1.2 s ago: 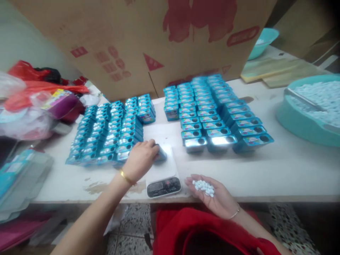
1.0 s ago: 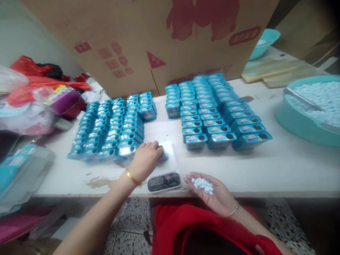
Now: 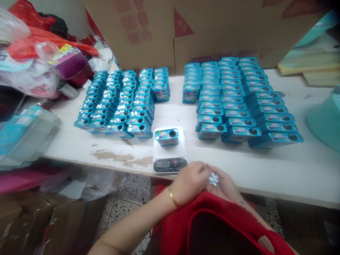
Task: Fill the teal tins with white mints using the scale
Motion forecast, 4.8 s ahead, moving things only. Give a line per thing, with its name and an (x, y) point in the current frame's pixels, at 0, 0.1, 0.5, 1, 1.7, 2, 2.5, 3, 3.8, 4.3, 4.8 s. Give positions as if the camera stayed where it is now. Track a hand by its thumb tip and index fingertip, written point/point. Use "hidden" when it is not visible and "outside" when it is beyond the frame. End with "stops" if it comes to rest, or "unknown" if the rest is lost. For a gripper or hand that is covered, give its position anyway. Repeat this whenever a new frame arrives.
handful of white mints: (213, 179) (212, 176) (198, 161) (204, 167) (213, 178) (208, 173) (209, 170) (210, 171) (207, 169) (214, 177) (211, 174)
left hand: (206, 176)/(207, 177) (205, 175)/(205, 176) (181, 143)/(183, 143) (195, 158)/(198, 155) (206, 177)/(206, 177) (200, 168)/(203, 166) (159, 140)/(162, 133) (149, 147)/(151, 138) (177, 146)/(181, 136) (204, 173)/(208, 174) (176, 137)/(176, 130)
right hand: (206, 167)/(204, 163) (204, 165)/(202, 161) (196, 154)/(190, 151) (200, 159)/(196, 155) (206, 168)/(202, 162) (203, 164)/(199, 159) (206, 162)/(200, 157) (208, 163)/(201, 158) (204, 160)/(196, 157) (208, 167)/(202, 163) (208, 165)/(200, 161)

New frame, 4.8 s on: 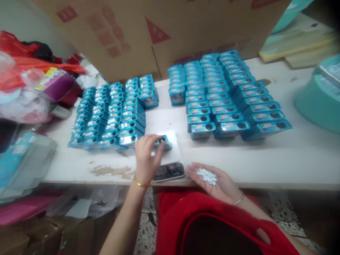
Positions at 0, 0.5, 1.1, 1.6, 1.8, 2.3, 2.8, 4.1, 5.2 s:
teal tin: (161, 144) (165, 114) (176, 100) stops
teal tin: (149, 98) (149, 98) (147, 96) (164, 140) (163, 143) (158, 143) stops
handful of white mints: (207, 176) (208, 170) (210, 166) (208, 174) (208, 178) (213, 185) (203, 178) (206, 175) hidden
left hand: (163, 146)/(162, 139) (165, 117)/(165, 108) (152, 97)/(151, 96) (162, 141)/(158, 142) (171, 149)/(168, 145) (205, 181)/(205, 179) (193, 177)/(197, 174) (199, 173)/(203, 175) (204, 179)/(205, 182)
right hand: (202, 167)/(194, 164) (204, 160)/(195, 160) (206, 156)/(198, 155) (203, 165)/(194, 163) (203, 168)/(194, 166) (203, 172)/(203, 169) (196, 167)/(192, 163) (197, 163)/(192, 158) (197, 165)/(192, 163)

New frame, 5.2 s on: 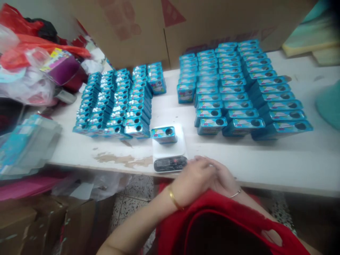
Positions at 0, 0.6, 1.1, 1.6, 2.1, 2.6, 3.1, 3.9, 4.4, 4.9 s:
teal tin: (164, 135) (164, 135) (164, 135) (183, 96) stops
teal tin: (157, 84) (157, 84) (157, 84) (157, 84) (156, 80) (169, 134) (163, 134) stops
handful of white mints: hidden (213, 173) (210, 169) (214, 165) (216, 158) (216, 169) (219, 179) (208, 172) (197, 157) (203, 166)
left hand: (210, 174)/(211, 176) (206, 168)/(210, 167) (170, 139)/(166, 123) (184, 99)/(184, 91) (161, 81)/(160, 82) (170, 135)/(165, 136) (213, 181)/(214, 177) (200, 168)/(203, 169) (170, 129)/(171, 127) (206, 170)/(204, 171)
right hand: (203, 159)/(198, 157) (205, 161)/(201, 158) (204, 159)/(199, 158) (209, 151)/(203, 152) (209, 147)/(206, 148) (208, 157)/(210, 161) (210, 162)/(200, 160) (199, 157)/(195, 154) (193, 146)/(184, 145) unknown

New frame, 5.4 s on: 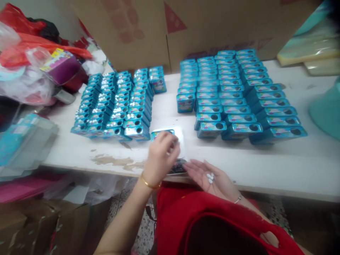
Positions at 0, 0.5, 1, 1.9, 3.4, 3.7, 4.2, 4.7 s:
teal tin: (162, 135) (162, 135) (162, 135) (166, 137) (185, 106) stops
teal tin: (158, 83) (158, 83) (158, 83) (158, 83) (155, 85) (160, 124) (164, 138) (164, 138)
handful of white mints: (210, 178) (213, 177) (212, 177) (210, 177) (215, 163) (214, 168) (217, 181) hidden
left hand: (179, 145)/(181, 146) (198, 165)/(200, 165) (215, 182)/(213, 183) (165, 133)/(164, 134) (162, 82)/(159, 82) (164, 118)/(157, 120) (214, 183)/(210, 172) (207, 177)/(210, 177)
right hand: (202, 163)/(193, 161) (205, 162)/(196, 162) (206, 163)/(194, 160) (202, 162)/(197, 165) (211, 152)/(207, 156) (208, 159)/(207, 159) (213, 162)/(200, 162) (210, 164)/(196, 162)

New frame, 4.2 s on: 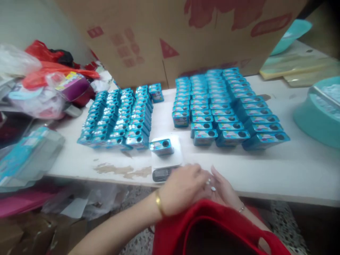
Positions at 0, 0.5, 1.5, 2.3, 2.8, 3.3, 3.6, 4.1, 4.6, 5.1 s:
small pinch of white mints: hidden hidden hidden outside (285, 125) (208, 134) (165, 139) (161, 141) (182, 140) (162, 143)
left hand: (206, 185)/(202, 176) (202, 182)/(205, 182) (148, 150)/(150, 141) unknown

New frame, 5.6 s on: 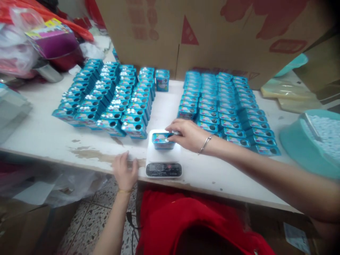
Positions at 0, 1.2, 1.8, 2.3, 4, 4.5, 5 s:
teal tin: (163, 81) (163, 81) (163, 81) (163, 81) (162, 79) (175, 136) (172, 137)
small pinch of white mints: (170, 134) (172, 134) (199, 161) (203, 173) hidden (209, 179) (206, 186)
left hand: (136, 160)/(129, 152) (135, 160)/(129, 152) (135, 160)/(130, 152) (155, 157)/(158, 145) (167, 79)/(165, 79) (175, 136)/(170, 136) (147, 152)/(145, 151)
right hand: (169, 138)/(165, 134) (172, 135)/(166, 134) (197, 159)/(194, 154) (202, 164)/(199, 166) unknown

